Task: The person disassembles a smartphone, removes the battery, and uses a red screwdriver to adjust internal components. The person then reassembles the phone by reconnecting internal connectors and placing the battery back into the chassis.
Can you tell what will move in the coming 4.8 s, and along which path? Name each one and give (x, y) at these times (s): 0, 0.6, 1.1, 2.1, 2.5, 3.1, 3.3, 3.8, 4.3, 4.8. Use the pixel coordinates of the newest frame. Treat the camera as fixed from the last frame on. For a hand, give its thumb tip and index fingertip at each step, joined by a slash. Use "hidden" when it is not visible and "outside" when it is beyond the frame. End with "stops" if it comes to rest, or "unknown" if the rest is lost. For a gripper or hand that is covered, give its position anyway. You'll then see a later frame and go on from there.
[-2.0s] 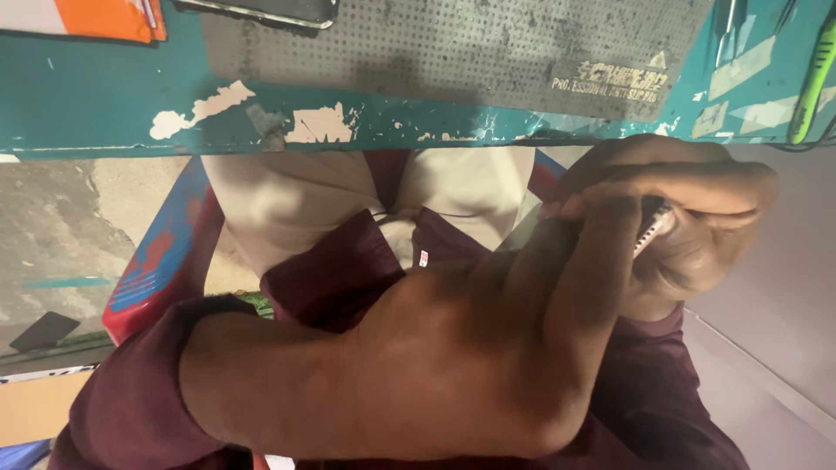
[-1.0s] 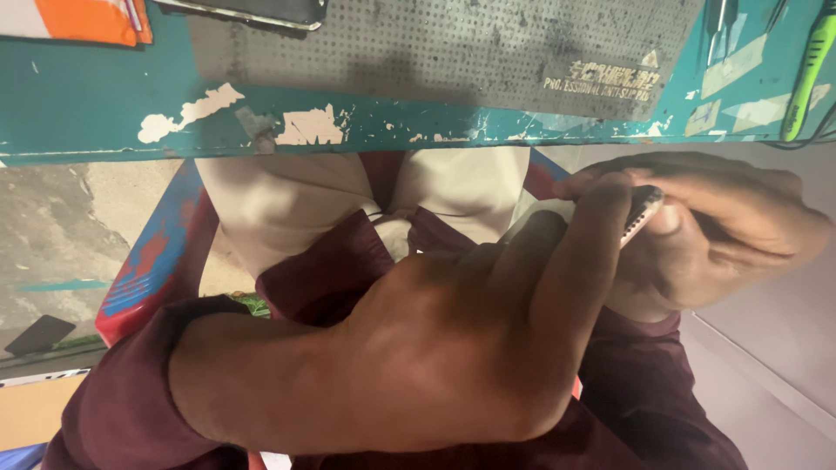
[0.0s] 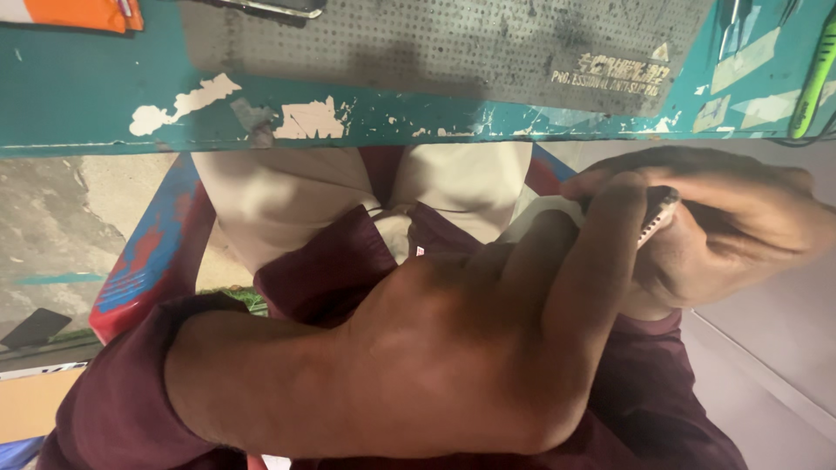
opened rose-gold smartphone chassis: (654, 219) (652, 216) (655, 211) (653, 220) (659, 221) (581, 205) (576, 224) (585, 237) (594, 217) (583, 205)
left hand: (540, 264)/(575, 177) (549, 263)/(578, 177) (565, 266)/(592, 179) (559, 290)/(582, 181) (598, 278)/(593, 183) (586, 248)/(596, 162) (609, 196)/(594, 138) (614, 183)/(597, 138) (606, 186)/(595, 146) (603, 192)/(610, 147)
right hand: (668, 201)/(656, 168) (657, 209)/(680, 189) (647, 196)/(680, 180) (625, 231)/(674, 189) (608, 225)/(654, 188) (612, 176)/(621, 161) (615, 163)/(633, 146) (618, 190)/(647, 176) (631, 182)/(649, 143) (608, 175)/(627, 146)

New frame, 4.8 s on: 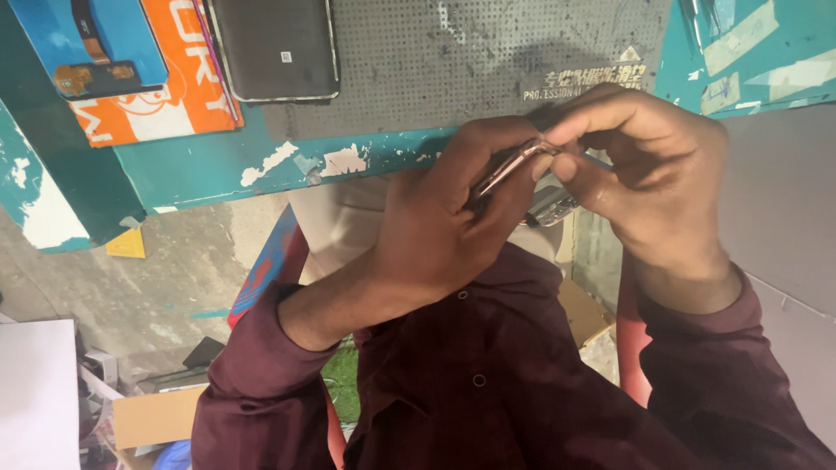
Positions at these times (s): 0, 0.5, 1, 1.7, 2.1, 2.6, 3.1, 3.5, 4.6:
opened rose-gold smartphone chassis: (529, 187) (536, 185) (534, 184) (534, 180) (536, 180) (543, 178) (530, 175) (538, 171) (567, 80)
left hand: (537, 173)/(525, 138) (546, 187)/(536, 138) (551, 192)/(530, 143) (549, 194)/(530, 144) (544, 201)/(530, 147) (544, 199)/(534, 156) (525, 160)/(506, 124) (523, 145)/(505, 112) (446, 118)/(432, 11)
right hand: (555, 161)/(556, 135) (568, 155)/(571, 135) (569, 162)/(570, 138) (564, 165)/(568, 140) (563, 165)/(568, 147) (564, 164)/(570, 143) (553, 141)/(551, 119) (572, 139)/(567, 105) (714, 82)/outside

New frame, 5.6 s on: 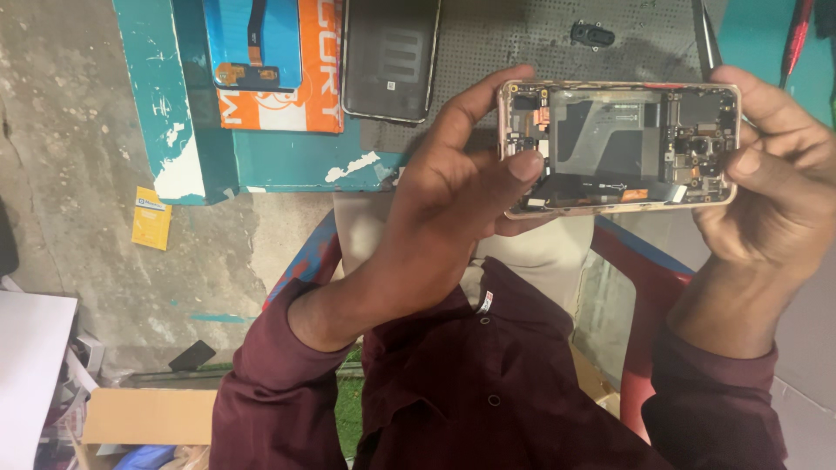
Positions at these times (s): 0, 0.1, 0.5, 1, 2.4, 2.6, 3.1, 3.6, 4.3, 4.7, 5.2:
opened rose-gold smartphone chassis: (618, 148) (620, 149) (625, 151) (590, 171) (604, 290) (607, 291) (607, 310) (609, 316) (608, 317) (609, 330) (614, 332)
left hand: (525, 166)/(514, 79) (530, 170)/(514, 77) (574, 239)/(520, 64) (578, 285)/(514, 81) (573, 375)/(600, 210) (574, 374)/(602, 211) (577, 385)/(613, 225) (579, 387)/(612, 230) (571, 385)/(606, 231) (577, 390)/(611, 229) (573, 390)/(605, 237)
right hand: (740, 153)/(723, 87) (741, 153)/(723, 90) (742, 159)/(716, 96) (680, 217)/(652, 146) (609, 299)/(640, 240) (607, 300)/(641, 240) (636, 332)/(614, 273) (641, 335)/(615, 290) (639, 326)/(623, 274) (641, 292)/(597, 319) (675, 294)/(630, 282)

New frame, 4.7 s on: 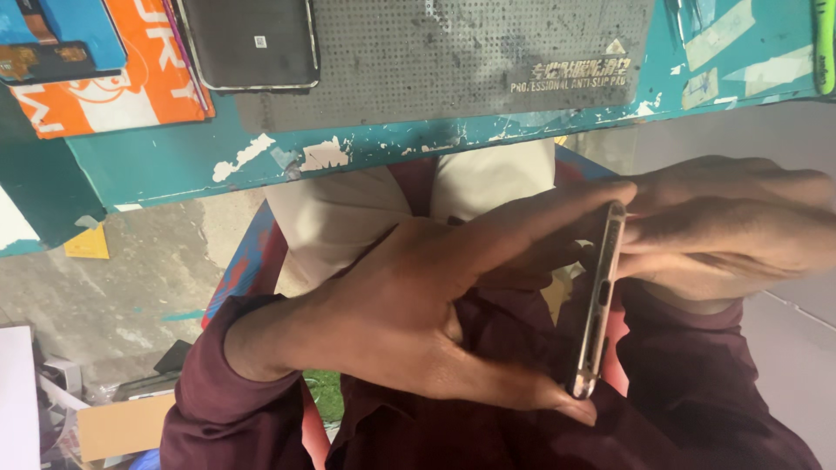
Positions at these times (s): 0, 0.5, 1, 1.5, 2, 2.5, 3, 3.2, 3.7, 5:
opened rose-gold smartphone chassis: (597, 300) (603, 305) (596, 307) (599, 307) (601, 307) (598, 302) (598, 304) (606, 309) (599, 293) (502, 91)
left hand: (556, 414)/(593, 192) (551, 411)/(585, 209) (546, 406)/(594, 198) (545, 407)/(591, 197) (553, 400)/(585, 205) (557, 405)/(595, 199) (557, 405)/(600, 198) (551, 394)/(600, 201) (559, 370)/(617, 187) (438, 159)/outside
right hand: (634, 236)/(584, 270) (675, 237)/(621, 225) (665, 268)/(631, 239) (676, 262)/(630, 235) (685, 268)/(633, 242) (635, 266)/(616, 247) (639, 268)/(620, 252) (663, 265)/(636, 243) (658, 247)/(579, 182) (536, 56)/(525, 27)

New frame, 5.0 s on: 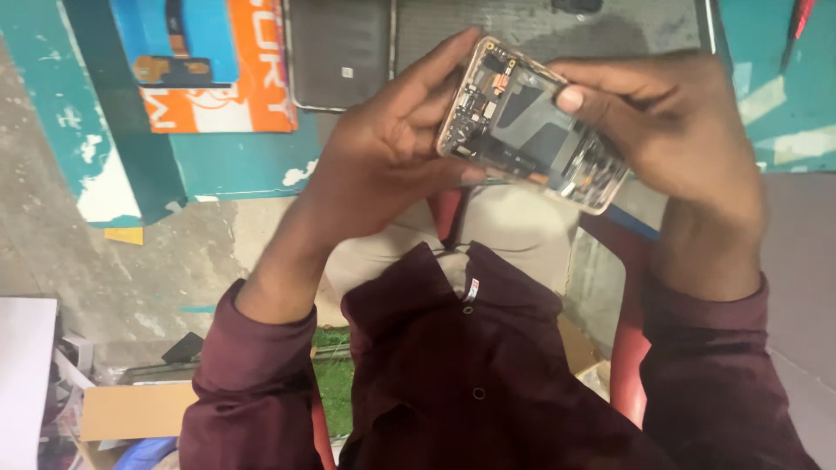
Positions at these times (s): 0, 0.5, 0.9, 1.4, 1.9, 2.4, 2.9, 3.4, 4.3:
opened rose-gold smartphone chassis: (538, 128) (525, 104) (521, 106) (521, 99) (521, 100) (524, 100) (521, 99) (522, 100) (526, 113)
left hand: (480, 180)/(469, 35) (470, 149)/(447, 85) (469, 149)/(438, 98) (473, 144)/(445, 85) (469, 150)/(446, 88) (468, 152)/(444, 90) (464, 154)/(445, 91) (468, 158)/(447, 91) (467, 68)/(461, 54)
right hand: (569, 102)/(560, 77) (540, 75)/(543, 48) (539, 90)/(538, 45) (513, 78)/(506, 33) (511, 81)/(508, 36) (524, 76)/(516, 40) (525, 95)/(522, 34) (527, 95)/(530, 36) (538, 78)/(553, 31)

